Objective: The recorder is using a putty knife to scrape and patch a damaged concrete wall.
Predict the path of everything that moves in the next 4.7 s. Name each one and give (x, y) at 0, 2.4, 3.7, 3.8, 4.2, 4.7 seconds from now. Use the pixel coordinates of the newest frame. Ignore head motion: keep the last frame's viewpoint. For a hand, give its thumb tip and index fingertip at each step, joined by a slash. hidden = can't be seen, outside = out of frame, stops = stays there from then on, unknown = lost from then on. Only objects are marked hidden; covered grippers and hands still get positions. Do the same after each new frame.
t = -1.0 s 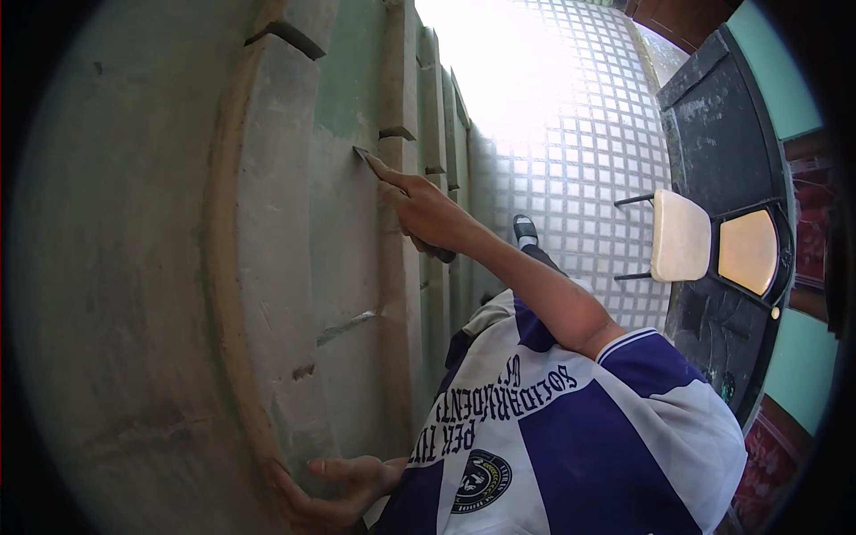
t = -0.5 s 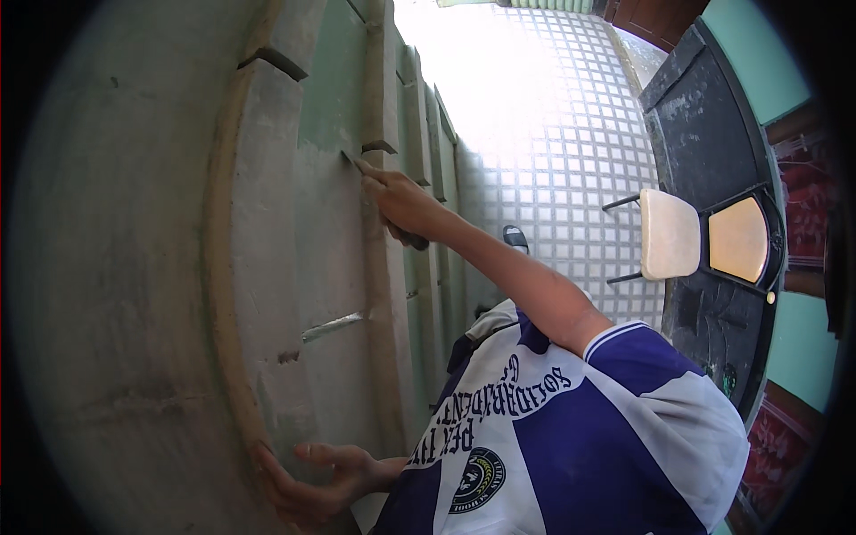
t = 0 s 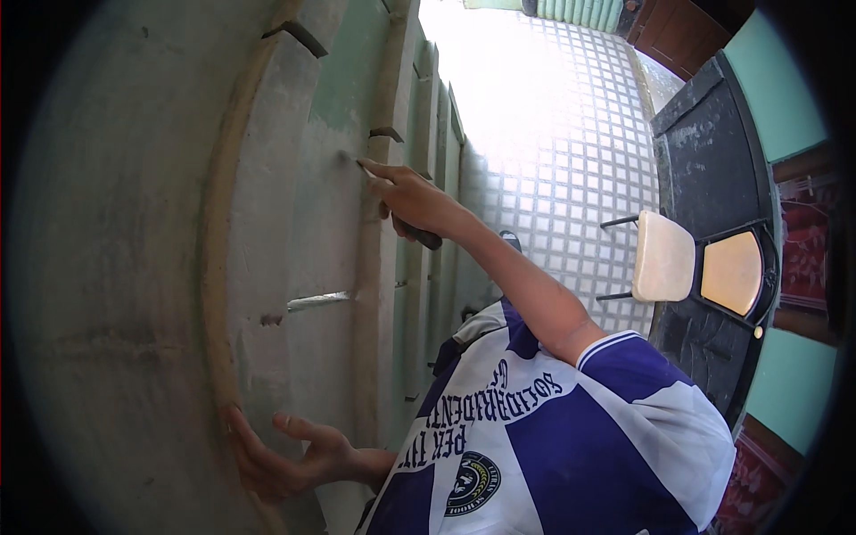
putty knife with dark handle: (399, 207) (449, 207) (396, 189) (397, 184) (417, 205) (389, 200)
left hand: (268, 419)/(228, 412) (279, 410)/(241, 400) (267, 427)/(239, 430) (266, 429)/(237, 428) (273, 427)/(240, 422) (277, 416)/(239, 413)
right hand: (374, 180)/(365, 160) (432, 186)/(436, 196) (377, 182)/(363, 148) (375, 177)/(364, 146) (396, 188)/(392, 166) (368, 171)/(360, 171)

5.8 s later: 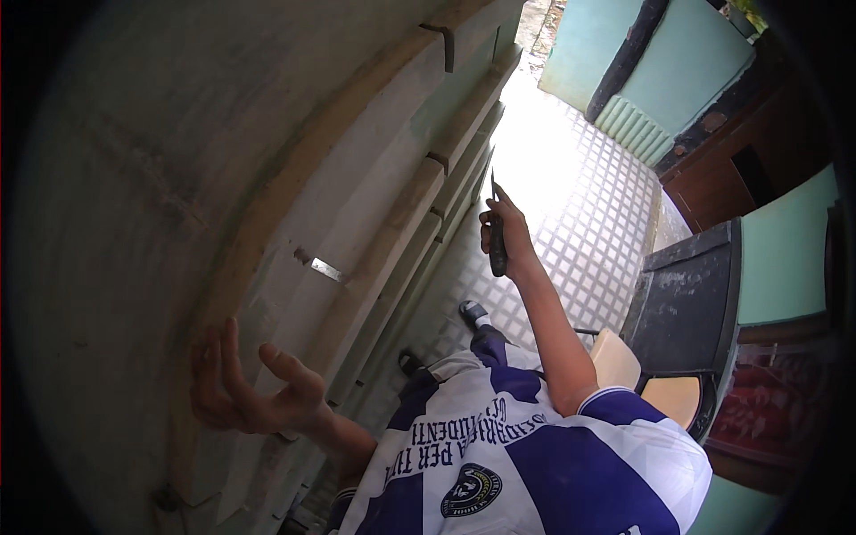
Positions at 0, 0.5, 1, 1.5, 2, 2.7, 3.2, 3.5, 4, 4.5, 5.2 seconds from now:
putty knife with dark handle: (496, 225) (502, 236) (492, 192) (516, 144) (502, 102) (459, 98) (469, 93) (464, 95) (480, 90) (475, 94) (480, 97)
left hand: (256, 346)/(222, 322) (243, 347)/(203, 334) (222, 361)/(180, 357) (218, 353)/(178, 358) (198, 356)/(173, 355) (212, 336)/(178, 334) (214, 365)/(184, 348) (214, 362)/(185, 344) (213, 360)/(185, 345) (218, 354)/(186, 342) (218, 350)/(190, 338)
right hand: (492, 203)/(492, 187) (496, 222)/(494, 225) (490, 213)/(493, 183) (515, 142)/(524, 132) (522, 67)/(524, 100) (460, 64)/(480, 98) (488, 54)/(498, 91) (464, 61)/(484, 93) (475, 54)/(489, 90) (466, 58)/(483, 93) (489, 59)/(502, 96)

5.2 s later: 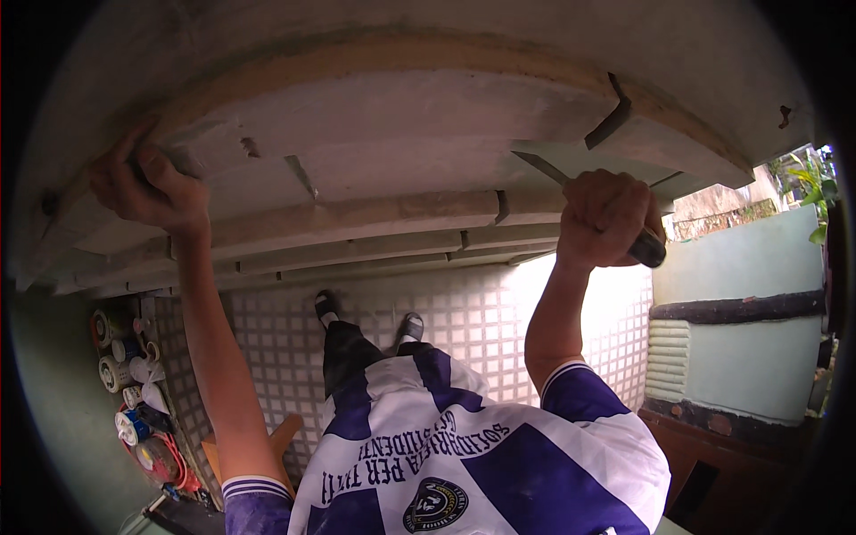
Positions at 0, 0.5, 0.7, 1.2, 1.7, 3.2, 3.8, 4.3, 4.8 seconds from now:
putty knife with dark handle: (583, 197) (579, 181) (578, 184) (573, 178) (558, 179) (566, 197) (557, 184) (571, 185) (566, 199)
left hand: (144, 150)/(150, 119) (150, 144)/(154, 112) (154, 159)/(159, 123) (164, 148)/(159, 119) (154, 151)/(155, 132) (133, 161)/(158, 122) (131, 161)/(158, 123) (131, 158)/(159, 122) (147, 134)/(158, 129)
right hand: (632, 176)/(603, 221) (633, 164)/(606, 208) (613, 165)/(593, 208) (621, 168)/(605, 211) (595, 161)/(579, 204) (580, 164)/(570, 203) (583, 166)/(574, 210) (587, 159)/(579, 202) (573, 164)/(571, 208)

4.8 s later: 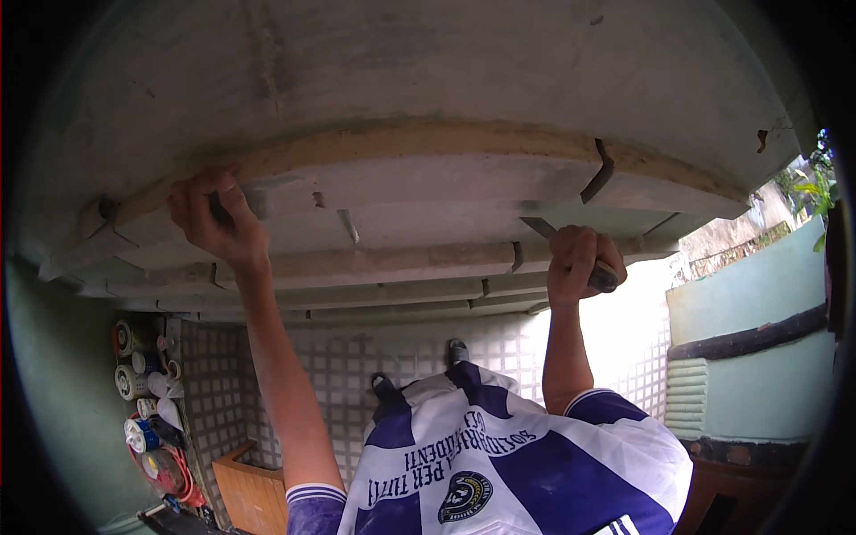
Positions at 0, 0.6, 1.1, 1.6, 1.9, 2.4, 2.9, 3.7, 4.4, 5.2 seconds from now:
putty knife with dark handle: (567, 247) (546, 231) (532, 245) (535, 250) (541, 255) (527, 250) (522, 252) (539, 258) (533, 254) (541, 260)
right hand: (572, 218)/(572, 255) (565, 222)/(559, 254) (542, 223)/(539, 251) (553, 236)/(549, 262) (546, 231)/(546, 257) (539, 234)/(537, 261) (530, 235)/(530, 264) (557, 248)/(551, 275) (550, 236)/(544, 268) (555, 250)/(549, 277)

